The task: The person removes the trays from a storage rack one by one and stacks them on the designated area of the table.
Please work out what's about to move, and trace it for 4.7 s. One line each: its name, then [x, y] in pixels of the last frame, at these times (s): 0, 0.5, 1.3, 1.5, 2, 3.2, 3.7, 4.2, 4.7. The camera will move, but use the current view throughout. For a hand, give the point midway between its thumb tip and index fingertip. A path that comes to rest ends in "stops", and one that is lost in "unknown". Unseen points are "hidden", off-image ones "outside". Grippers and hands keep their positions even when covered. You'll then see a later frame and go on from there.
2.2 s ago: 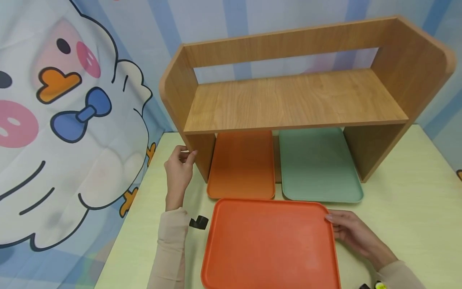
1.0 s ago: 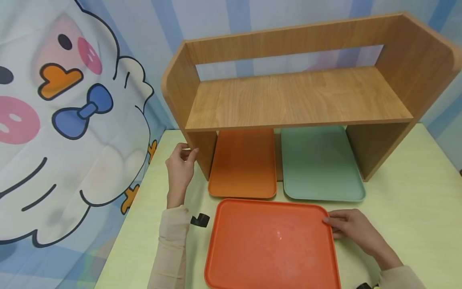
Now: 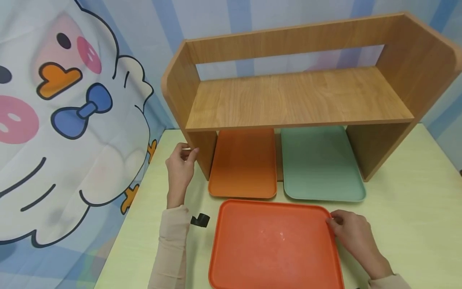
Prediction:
right hand: [319, 213] [319, 214] [328, 202] [330, 202] [334, 199] [331, 192] [335, 193] [339, 193] [339, 190]

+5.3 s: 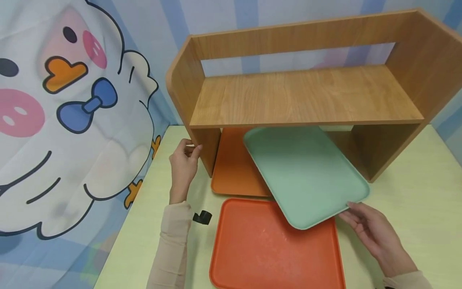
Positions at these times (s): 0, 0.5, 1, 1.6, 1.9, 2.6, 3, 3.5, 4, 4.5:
mint green plastic tray: [305, 169] [291, 196] [276, 224] [277, 240] [279, 243] stops

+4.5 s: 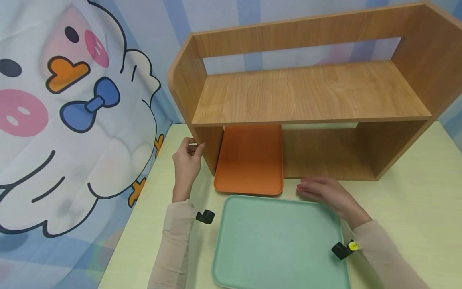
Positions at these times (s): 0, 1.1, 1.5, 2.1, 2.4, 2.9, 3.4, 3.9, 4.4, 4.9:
orange plastic tray: [250, 154] [250, 154] [250, 155] [250, 153] [250, 153] [254, 154] [264, 157] [269, 163] [272, 174] [274, 182]
right hand: [296, 179] [275, 182] [275, 182] [276, 179] [277, 178] [284, 177] [297, 177] [308, 177] [316, 176] [318, 179]

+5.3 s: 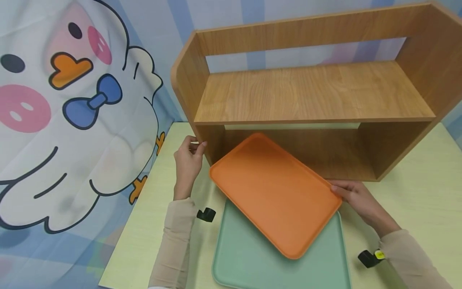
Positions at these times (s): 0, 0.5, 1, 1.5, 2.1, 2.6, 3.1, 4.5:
orange plastic tray: [275, 192] [275, 206] [277, 222] [279, 234] [281, 242] [281, 243] [283, 244] hidden
right hand: [319, 181] [319, 185] [317, 188] [316, 193] [313, 196] stops

